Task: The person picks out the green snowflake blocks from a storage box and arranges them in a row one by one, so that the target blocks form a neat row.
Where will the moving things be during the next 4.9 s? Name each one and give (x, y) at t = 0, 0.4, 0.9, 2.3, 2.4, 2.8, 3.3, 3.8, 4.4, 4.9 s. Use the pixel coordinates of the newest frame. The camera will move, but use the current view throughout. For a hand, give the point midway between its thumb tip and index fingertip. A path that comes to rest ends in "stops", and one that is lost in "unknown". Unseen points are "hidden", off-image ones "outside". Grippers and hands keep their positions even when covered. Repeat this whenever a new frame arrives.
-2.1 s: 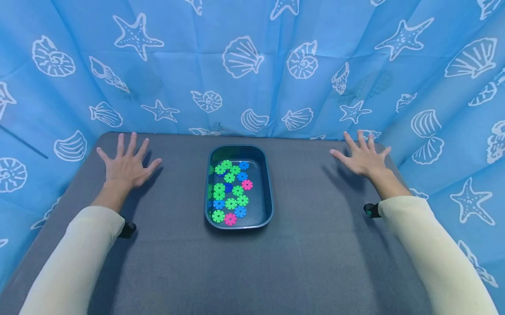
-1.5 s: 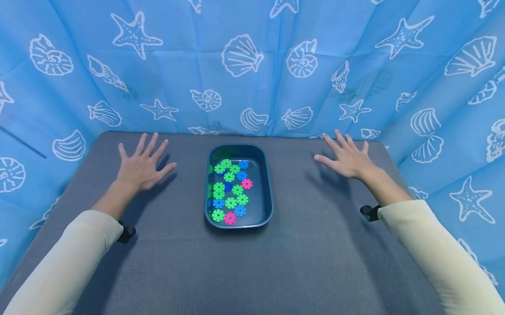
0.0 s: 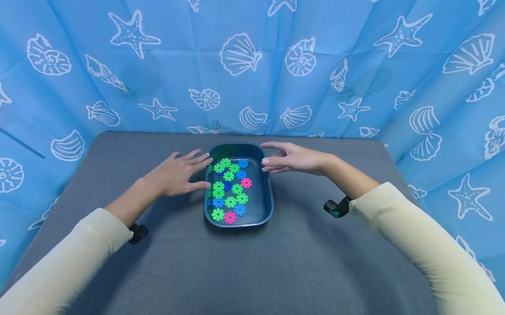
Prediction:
green snowflake block: (241, 199) (241, 199) (241, 199) (240, 219) (239, 220) (237, 224) (237, 224) (236, 224) (247, 220) (266, 205)
right hand: (266, 154) (256, 168) (244, 180) (235, 203) (234, 206) (234, 214) (233, 218) (236, 218) (245, 210) (263, 195)

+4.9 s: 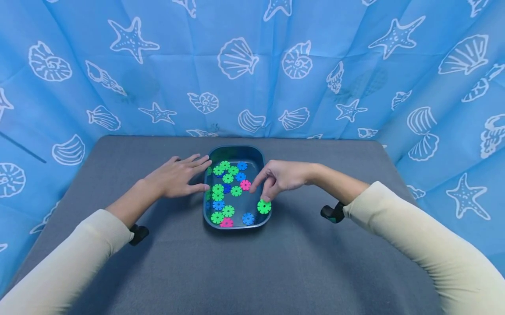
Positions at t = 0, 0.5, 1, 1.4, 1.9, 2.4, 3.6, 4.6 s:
green snowflake block: (264, 207) (278, 178) (280, 181) (279, 184) (276, 185) stops
green snowflake block: (228, 211) (228, 211) (228, 211) (228, 211) (228, 211) (228, 211) (228, 211) (220, 217)
right hand: (262, 197) (283, 171) (288, 175) (287, 179) (286, 179) (285, 175) (239, 191) (223, 204)

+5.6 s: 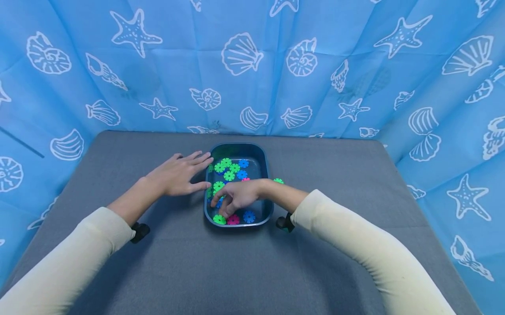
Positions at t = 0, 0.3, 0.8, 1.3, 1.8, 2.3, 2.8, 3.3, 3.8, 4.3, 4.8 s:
green snowflake block: (219, 220) (220, 220) (218, 219) (220, 219) (241, 197) (277, 182) (292, 179) (290, 181) stops
right hand: (221, 210) (222, 212) (220, 215) (224, 213) (243, 191) (281, 175) (300, 176) (299, 180) (297, 180) (297, 178) (282, 154)

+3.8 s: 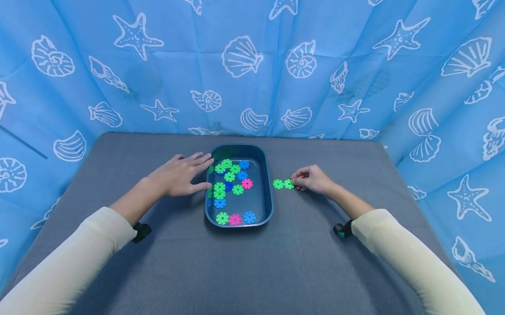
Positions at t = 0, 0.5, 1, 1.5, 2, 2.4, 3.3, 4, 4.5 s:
green snowflake block: (223, 218) (223, 218) (223, 218) (223, 218) (223, 218) (223, 218) hidden (222, 222) (237, 216)
right hand: (297, 181) (297, 179) (282, 154) (250, 166) (229, 196) (225, 201) (221, 217) (225, 217) (239, 207)

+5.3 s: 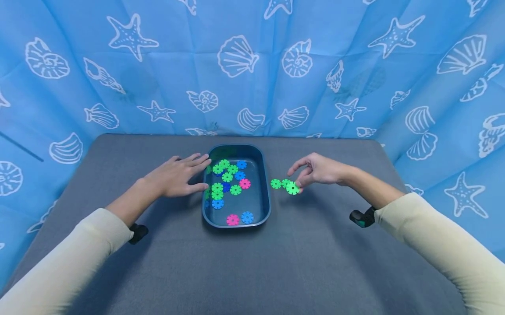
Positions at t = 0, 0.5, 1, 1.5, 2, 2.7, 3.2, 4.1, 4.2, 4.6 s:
green snowflake block: (235, 190) (235, 190) (235, 190) (235, 190) (235, 190) (235, 190) (235, 190) (221, 198) (219, 198) (212, 198)
right hand: (298, 180) (311, 181) (309, 180) (308, 180) (300, 158) (250, 166) (239, 180) (225, 184) (224, 186) (219, 194)

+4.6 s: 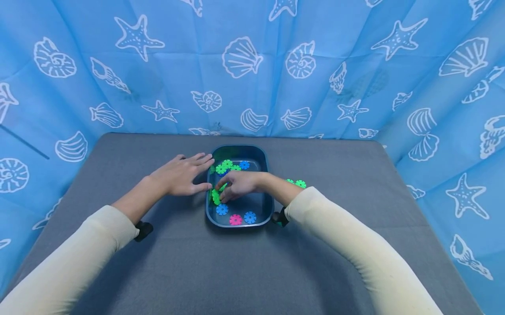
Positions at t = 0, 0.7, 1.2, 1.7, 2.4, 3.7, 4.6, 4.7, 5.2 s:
green snowflake block: (215, 197) (214, 196) (214, 194) (222, 188) (275, 171) (312, 185) (312, 185) (312, 185) hidden
right hand: (223, 193) (218, 199) (218, 197) (230, 188) (284, 172) (320, 184) (292, 156) (283, 154) (248, 162)

